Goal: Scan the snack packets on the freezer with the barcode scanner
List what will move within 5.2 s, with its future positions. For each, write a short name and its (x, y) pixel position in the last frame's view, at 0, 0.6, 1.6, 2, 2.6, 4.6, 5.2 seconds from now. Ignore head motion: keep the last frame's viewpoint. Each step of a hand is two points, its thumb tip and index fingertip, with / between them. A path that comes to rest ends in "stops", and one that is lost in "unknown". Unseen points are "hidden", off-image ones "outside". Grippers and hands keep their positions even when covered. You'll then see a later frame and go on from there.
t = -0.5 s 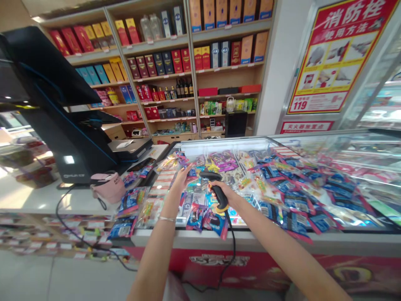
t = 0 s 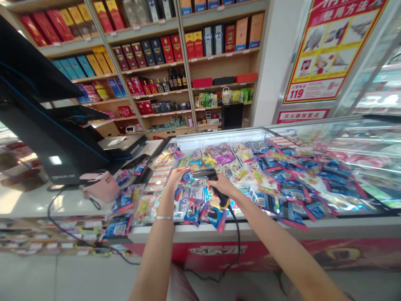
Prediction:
black and yellow barcode scanner: (217, 188) (218, 184) (333, 182) (332, 178) (308, 164) (213, 189) (215, 189)
small clear snack packet: (185, 174) (184, 168) (257, 170) (262, 168) hidden hidden hidden
left hand: (190, 168)/(191, 171) (185, 164)/(186, 165) (271, 175)/(256, 161) (270, 171)/(257, 158) (215, 160)/(203, 145) unknown
right hand: (207, 184)/(208, 188) (209, 178)/(210, 180) (328, 170)/(327, 173) (324, 167)/(326, 172) (301, 153)/(301, 155) (204, 180)/(205, 184) (205, 182)/(207, 185)

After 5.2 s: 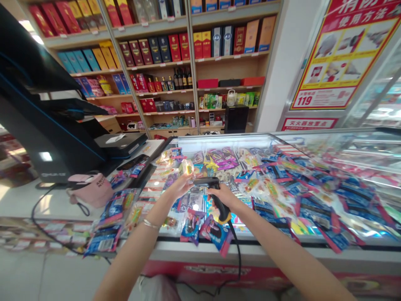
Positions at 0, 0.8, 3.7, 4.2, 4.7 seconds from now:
black and yellow barcode scanner: (218, 201) (218, 202) hidden (227, 200) (227, 199)
left hand: (195, 172)/(200, 171) (198, 174)/(200, 173) (197, 155)/(190, 145) (168, 169)/(163, 165) (169, 171)/(156, 173)

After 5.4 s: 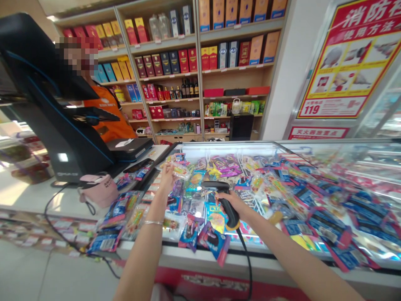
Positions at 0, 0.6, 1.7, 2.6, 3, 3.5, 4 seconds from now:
black and yellow barcode scanner: (228, 206) (229, 201) (228, 203) (229, 201) (231, 203) (350, 213) (385, 224)
clear packet with yellow snack: (179, 176) (191, 181) (188, 175) (195, 176) (198, 175) (228, 171) (280, 184)
right hand: (217, 196)/(218, 200) (220, 204)/(223, 206) (217, 204)/(221, 205) (219, 202)/(222, 207) (219, 197)/(222, 200) (332, 190)/(328, 193) (373, 206)/(371, 210)

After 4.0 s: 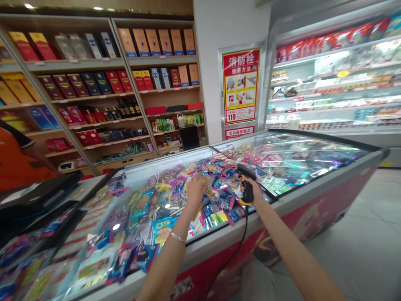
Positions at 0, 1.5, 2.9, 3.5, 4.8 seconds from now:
black and yellow barcode scanner: (247, 186) (154, 204) (155, 210) (154, 212) (161, 203)
bunch of blue and pink snack packets: (34, 242) (29, 237) (105, 204) (113, 202) hidden
left hand: (206, 184)/(206, 176) (66, 211)/(49, 211) (109, 202)/(106, 195) (89, 207)/(84, 204) (139, 234)/(138, 216)
right hand: (242, 178)/(243, 181) (145, 197)/(148, 199) (145, 205)/(148, 207) (145, 204)/(147, 207) (154, 198)/(155, 200)

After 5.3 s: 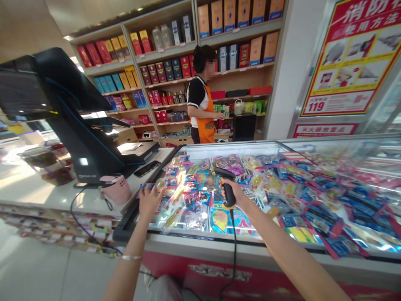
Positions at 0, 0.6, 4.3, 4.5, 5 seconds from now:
black and yellow barcode scanner: (228, 189) (227, 191) (330, 207) (359, 211) (350, 211)
clear packet with yellow snack: hidden (180, 174) (257, 177) (259, 176) (264, 182)
left hand: (160, 194)/(164, 189) (186, 175)/(179, 177) (259, 178)/(254, 178) (265, 183)/(256, 170) (271, 192)/(263, 179)
right hand: (222, 180)/(222, 183) (221, 181)/(221, 184) (320, 190)/(309, 190) (347, 192)/(336, 190) (340, 197)/(334, 197)

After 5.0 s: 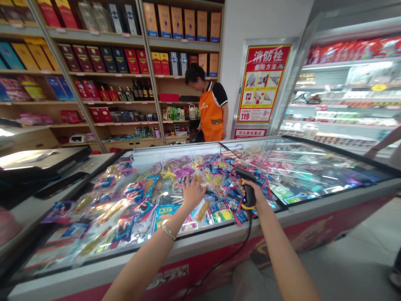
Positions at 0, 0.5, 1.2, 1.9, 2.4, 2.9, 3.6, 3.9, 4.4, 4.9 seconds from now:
black and yellow barcode scanner: (248, 191) (259, 185) (172, 218) (168, 221) (165, 223) (164, 224) (165, 224) (165, 223) (206, 203) (260, 198)
clear packet with yellow snack: hidden hidden (113, 208) (128, 185) (133, 185) (137, 186) (137, 188) (138, 188) (159, 182) (199, 181)
left hand: (206, 187)/(201, 177) (183, 172)/(176, 160) (114, 213)/(113, 203) (129, 181)/(126, 182) unknown
right hand: (243, 182)/(241, 182) (252, 175)/(248, 175) (162, 205)/(161, 204) (165, 206)/(160, 218) (160, 209)/(157, 215) (158, 210)/(159, 216) (158, 209)/(157, 217) (158, 210)/(158, 217) (206, 192)/(197, 194) (258, 186)/(251, 187)

